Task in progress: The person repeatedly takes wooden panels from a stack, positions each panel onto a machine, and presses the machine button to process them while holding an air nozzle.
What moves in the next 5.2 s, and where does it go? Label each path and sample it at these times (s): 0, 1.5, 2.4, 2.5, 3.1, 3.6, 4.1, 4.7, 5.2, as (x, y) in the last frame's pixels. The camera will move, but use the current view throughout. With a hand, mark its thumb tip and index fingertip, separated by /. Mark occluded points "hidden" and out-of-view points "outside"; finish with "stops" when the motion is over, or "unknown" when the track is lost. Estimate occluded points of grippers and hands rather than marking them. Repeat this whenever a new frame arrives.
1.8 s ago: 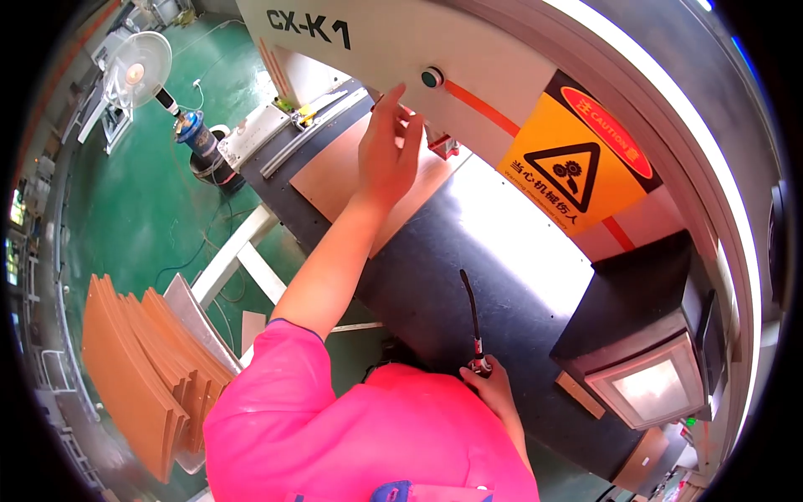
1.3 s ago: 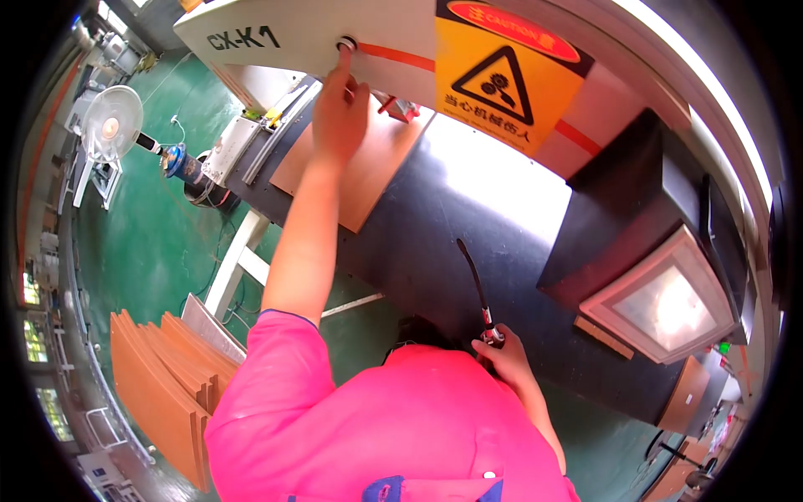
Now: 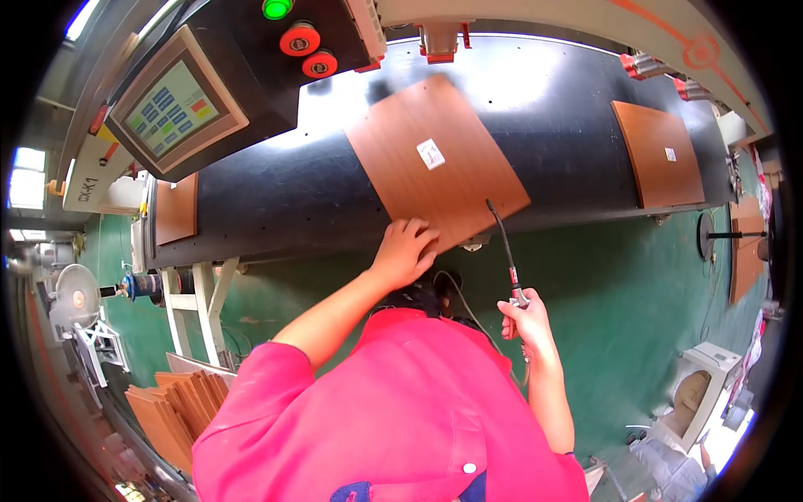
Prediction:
air blow gun with long black nozzle: (516, 286) (677, 286) (687, 231) (689, 227) (697, 224) (704, 197) (710, 173) (712, 171) (709, 187)
brown wooden panel with label: (435, 163) (678, 214) (685, 174) (683, 170) (681, 158) (682, 158) (677, 156) (677, 156) (670, 151)
left hand: (432, 255)/(434, 233) (617, 223)/(620, 209) (667, 148)/(649, 138) (661, 146)/(646, 130) (670, 172)/(668, 141) (676, 169)/(670, 142) (685, 168)/(683, 143) (684, 168)/(683, 143) (679, 168)/(677, 156)
right hand: (500, 303)/(514, 302) (667, 280)/(669, 280) (680, 219)/(681, 227) (680, 215)/(681, 223) (690, 217)/(688, 224) (698, 197)/(699, 206) (705, 182)/(709, 191) (707, 184)/(711, 192) (706, 194)/(706, 196)

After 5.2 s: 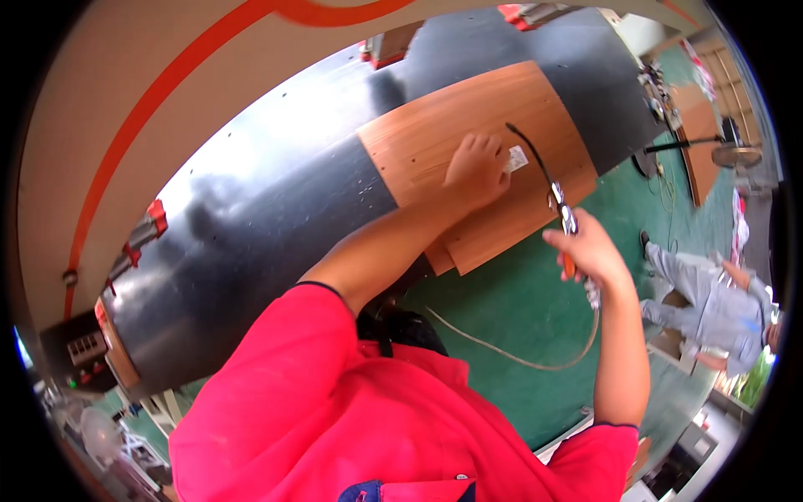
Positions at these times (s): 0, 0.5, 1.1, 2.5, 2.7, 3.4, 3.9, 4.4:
air blow gun with long black nozzle: (562, 210) (476, 232) (318, 388) (153, 467) (161, 484) (166, 461) (254, 424) (286, 423)
brown wooden panel with label: (481, 161) (461, 174) (446, 228) (446, 228) (446, 228) (446, 228) (446, 228) hidden
plain brown wooden panel: hidden hidden outside outside outside outside (172, 484) (163, 417)
left hand: (507, 178)/(501, 158) (453, 272)/(457, 239) (236, 401)/(239, 393) outside outside outside (216, 486)/(199, 468) (203, 413)/(195, 386)
right hand: (548, 234)/(560, 225) (473, 261)/(492, 256) (321, 408)/(325, 391) (164, 472)/(163, 467) (171, 489)/(169, 484) (179, 472)/(176, 465) (260, 432)/(265, 432) (282, 427)/(290, 429)

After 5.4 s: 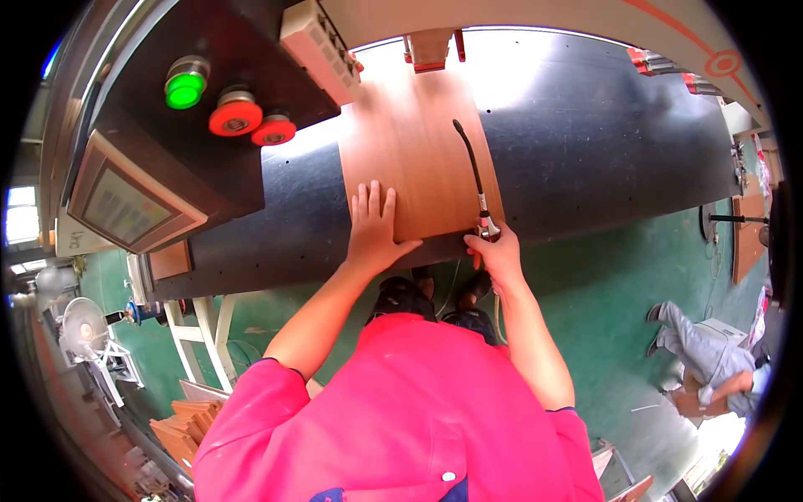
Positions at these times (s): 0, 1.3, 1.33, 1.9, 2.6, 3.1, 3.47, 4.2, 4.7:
air blow gun with long black nozzle: (486, 220) (583, 147) (584, 146) (586, 151) (400, 332) (201, 302) (190, 270) (247, 309) (357, 366)
brown wooden panel with label: (169, 259) (169, 259) (169, 259) (169, 259) (169, 259) (154, 246) (152, 265) (183, 279) (221, 344)
plain brown wooden panel: (418, 157) (405, 146) (405, 145) (402, 149) (384, 147) stops
left hand: (416, 243)/(391, 190) (402, 231)/(372, 180) (402, 231)/(372, 180) (399, 229)/(370, 180) (353, 337)/(352, 325) (187, 263)/(174, 261) (201, 288)/(186, 278) (216, 323)/(221, 316) (257, 402)/(252, 377)
right hand: (468, 236)/(475, 224) (575, 153)/(567, 178) (575, 153)/(567, 178) (577, 163)/(564, 179) (402, 343)/(397, 344) (201, 309)/(213, 315) (189, 277)/(199, 285) (242, 315)/(250, 318) (352, 380)/(357, 381)

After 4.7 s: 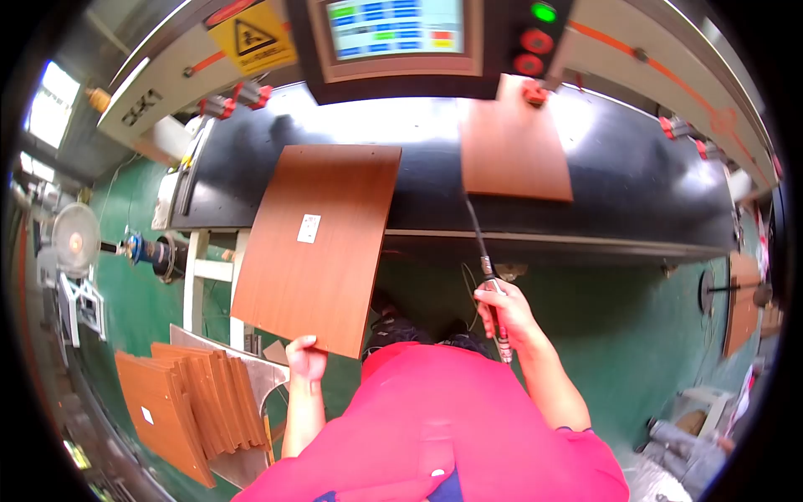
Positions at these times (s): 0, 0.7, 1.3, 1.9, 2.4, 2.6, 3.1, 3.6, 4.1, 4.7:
air blow gun with long black nozzle: (489, 276) (622, 369) (678, 312) (675, 283) (493, 313) (241, 341) (128, 369) (212, 290) (328, 231) (247, 185)
brown wooden panel with label: (316, 242) (634, 228) (701, 216) (695, 194) hidden hidden hidden (669, 203) stops
brown wooden panel with label: (156, 414) (156, 414) (156, 414) (156, 414) (156, 414) (128, 421) (152, 437) (177, 343) (258, 249) (248, 226)
left hand: (311, 339)/(311, 312) (555, 263)/(565, 244) (661, 227)/(662, 224) (662, 205)/(651, 207) (185, 467)/(196, 475) (151, 468)/(166, 483) (193, 501)/(186, 492) (197, 462)/(179, 433) (226, 333)/(224, 310) (203, 290)/(206, 294)
right hand: (480, 292)/(480, 298) (615, 369)/(609, 369) (675, 315)/(672, 317) (672, 295)/(668, 295) (496, 341)/(488, 338) (257, 371)/(262, 365) (137, 390)/(143, 383) (218, 336)/(214, 304) (317, 260)/(318, 241) (243, 194)/(254, 209)

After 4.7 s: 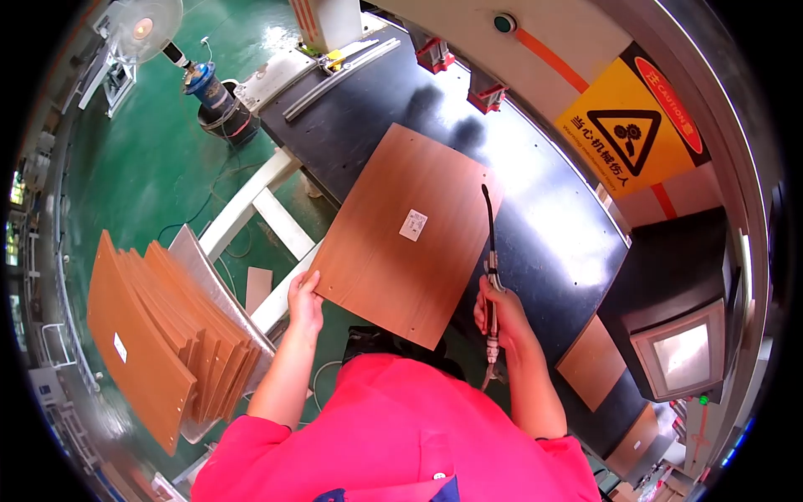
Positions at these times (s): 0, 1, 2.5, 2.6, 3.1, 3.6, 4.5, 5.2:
air blow gun with long black nozzle: (493, 274) (482, 232) (477, 271) (475, 276) (492, 312) (518, 374) (559, 464) (570, 499)
plain brown wooden panel: (596, 360) (596, 360) (596, 360) (596, 360) (596, 360) (596, 360) (586, 362) (589, 430)
brown wooden panel with label: (405, 235) (403, 162) (411, 122) (420, 131) stops
left hand: (315, 273)/(309, 269) (363, 206)/(368, 226) (418, 164)/(393, 125) (419, 143)/(396, 110) (495, 70)/(504, 22) (509, 206)/(511, 179) (546, 419)/(557, 400) (562, 461)/(571, 443)
right hand: (483, 279)/(482, 304) (471, 235)/(466, 261) (464, 274)/(462, 294) (462, 279)/(460, 300) (480, 315)/(474, 333) (508, 376)/(502, 393) (553, 465)/(547, 475) (568, 497)/(567, 488)

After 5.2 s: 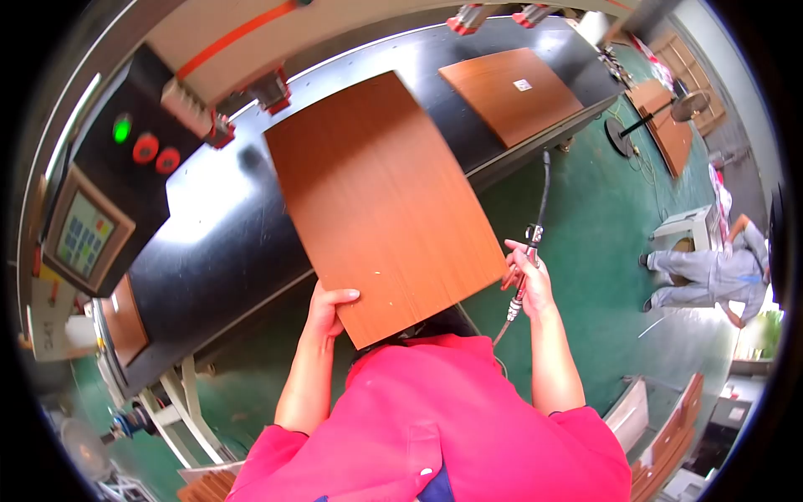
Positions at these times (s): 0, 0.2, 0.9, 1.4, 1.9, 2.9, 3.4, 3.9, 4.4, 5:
air blow gun with long black nozzle: (533, 243) (564, 234) (575, 169) (547, 149) (352, 313) (206, 409) (366, 226) (415, 214) (364, 211) (350, 196)
plain brown wooden panel: (383, 211) (455, 179) (529, 116) (513, 95) stops
brown wooden panel with label: outside outside outside outside outside outside (265, 307) (311, 234) (291, 207) (275, 178)
left hand: (356, 291)/(356, 260) (409, 228)/(412, 204) (498, 100)/(487, 94) (504, 107)/(493, 102) outside outside (303, 419)/(284, 396) (330, 334)/(323, 315) (361, 279)/(342, 274) (318, 221)/(291, 186)
right hand: (518, 250)/(508, 245) (546, 238)/(536, 224) (561, 166)/(562, 162) (531, 146)/(530, 149) (364, 335)/(372, 325) (223, 426)/(234, 422) (353, 250)/(351, 242) (414, 234)/(436, 236) (359, 230)/(378, 236) (342, 212)/(361, 221)

